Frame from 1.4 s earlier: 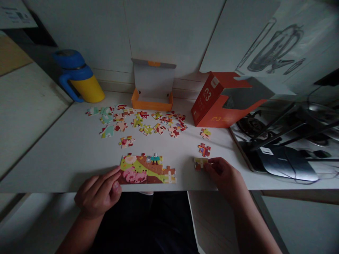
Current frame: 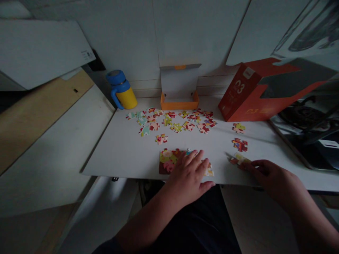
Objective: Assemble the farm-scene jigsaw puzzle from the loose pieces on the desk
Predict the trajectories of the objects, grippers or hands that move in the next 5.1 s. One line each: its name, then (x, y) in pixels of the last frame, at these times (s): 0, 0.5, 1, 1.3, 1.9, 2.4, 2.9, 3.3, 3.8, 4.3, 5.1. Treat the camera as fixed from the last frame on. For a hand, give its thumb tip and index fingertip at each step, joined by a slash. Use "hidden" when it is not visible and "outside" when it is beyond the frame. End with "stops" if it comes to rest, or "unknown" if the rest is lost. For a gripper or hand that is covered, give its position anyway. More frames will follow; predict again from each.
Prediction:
brown and green puzzle piece with white fence: (238, 161) (237, 159) (225, 150) (226, 149) (226, 148) (226, 147) (227, 147) (225, 148) (219, 148) (211, 134) (202, 164)
brown and green puzzle piece with white fence: (158, 113) (158, 113) (158, 113) (158, 113) (156, 114) (170, 117) (177, 122) (186, 128) stops
left hand: (214, 185)/(209, 162) (202, 178)/(201, 160) (180, 157)/(180, 144) (159, 116)/(156, 115) (159, 117)/(154, 113) (172, 116)/(169, 113) (176, 123)/(175, 118) (182, 130)/(179, 129) stops
right hand: (245, 164)/(249, 168) (244, 163)/(247, 167) (228, 154)/(234, 157) (230, 155)/(235, 156) (229, 154)/(235, 157) (230, 154)/(235, 156) (230, 154)/(235, 156) (231, 153)/(235, 156) (226, 150)/(228, 155) (211, 140)/(216, 137) (202, 159)/(202, 158)

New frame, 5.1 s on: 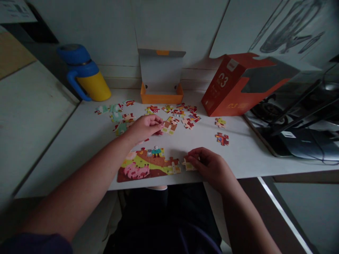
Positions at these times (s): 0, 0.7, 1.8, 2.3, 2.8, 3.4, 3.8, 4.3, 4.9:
brown and green puzzle piece with white fence: (189, 164) (181, 167) (184, 167) stops
brown and green puzzle piece with white fence: (170, 126) (170, 126) (198, 148) (198, 164) stops
left hand: (165, 126)/(162, 125) (165, 127)/(164, 126) (173, 140)/(175, 139) (167, 138)/(167, 139) (167, 139)/(166, 140) (164, 137)/(165, 138) (158, 126)/(158, 127) (120, 158)/(121, 158) (103, 169)/(101, 179)
right hand: (188, 158)/(188, 157) (182, 162)/(182, 160) (199, 146)/(202, 139) (199, 161)/(200, 157) (198, 161)/(200, 158) (181, 173)/(178, 162) (167, 176)/(161, 164) (166, 177)/(160, 164) (178, 166)/(173, 159)

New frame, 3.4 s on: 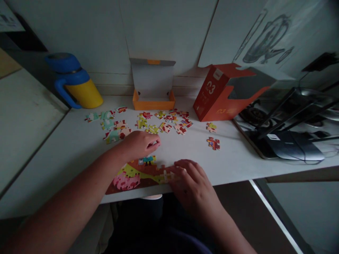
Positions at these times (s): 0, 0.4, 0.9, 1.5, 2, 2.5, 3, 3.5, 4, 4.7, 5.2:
yellow-green and pink puzzle piece: (211, 127) (211, 127) (211, 127) (211, 127) (207, 128) (196, 132) (156, 159) (160, 158) (159, 160) (157, 163) (161, 161)
left hand: (157, 144)/(157, 145) (150, 133)/(150, 134) (110, 169)/(111, 168) (91, 181)/(89, 192) (91, 181)/(88, 193) (91, 179)/(87, 194) (91, 180)/(88, 195) (91, 181)/(87, 196) stops
right hand: (173, 181)/(170, 170) (160, 186)/(153, 173) (159, 186)/(153, 173) (171, 175)/(166, 167) (205, 130)/(208, 131) (197, 134)/(196, 131) (159, 160)/(156, 157) (162, 159)/(158, 157) (163, 162)/(159, 158) (158, 167)/(153, 164) (161, 155)/(161, 157)

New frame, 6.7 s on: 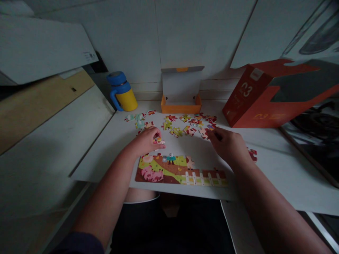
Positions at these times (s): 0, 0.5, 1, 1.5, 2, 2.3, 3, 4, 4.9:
pink, red and yellow puzzle piece: (159, 143) (170, 145) (184, 147) (186, 149) stops
puzzle piece with red-haired face: (195, 123) (195, 123) (195, 123) (195, 123) (195, 123) (195, 123) (195, 123) (190, 125) (170, 150)
left hand: (164, 146)/(160, 139) (174, 140)/(168, 137) (182, 151)/(178, 144) (174, 141)/(173, 141) (174, 144)/(174, 144) (173, 143)/(172, 143) (163, 132)/(162, 132) (161, 131)/(161, 131) (164, 134)/(164, 134)
right hand: (207, 132)/(213, 142) (192, 145)/(193, 148) (185, 154)/(184, 146) (186, 149)/(189, 149) (185, 151)/(186, 148) (185, 151)/(187, 147) (192, 144)/(193, 147) (193, 126)/(196, 124) (175, 149)/(175, 147)

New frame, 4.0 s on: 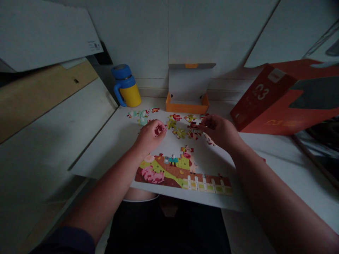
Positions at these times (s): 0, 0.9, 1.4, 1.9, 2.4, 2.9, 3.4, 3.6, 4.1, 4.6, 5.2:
puzzle piece with red-haired face: (195, 126) (172, 151) stops
left hand: (164, 131)/(164, 130) (167, 134)/(167, 134) (168, 134)/(168, 134) (168, 135)/(168, 135) (183, 157)/(181, 156) (181, 157)/(184, 157) (176, 143)/(174, 147) (172, 139)/(168, 143) (169, 136)/(165, 141) stops
right hand: (198, 127)/(201, 125) (178, 151)/(178, 149) (176, 151)/(177, 149) (179, 144)/(179, 142) (188, 138)/(188, 139) (192, 133)/(192, 135) (197, 130)/(197, 131) (195, 133)/(195, 134) (192, 136)/(194, 137) (216, 124)/(216, 123) (228, 120)/(227, 121)

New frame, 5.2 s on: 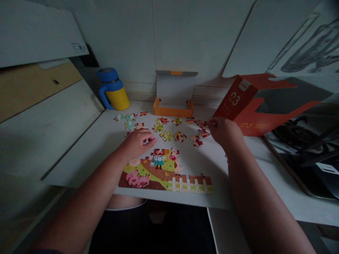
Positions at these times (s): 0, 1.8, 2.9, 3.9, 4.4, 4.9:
red puzzle piece with purple stripe: (204, 132) (204, 132) (177, 131) (207, 127) (223, 114) hidden
left hand: (156, 140)/(151, 144) (155, 137)/(150, 142) (158, 140)/(153, 145) (130, 119)/(131, 123) (88, 112)/(107, 114) (77, 116)/(104, 116)

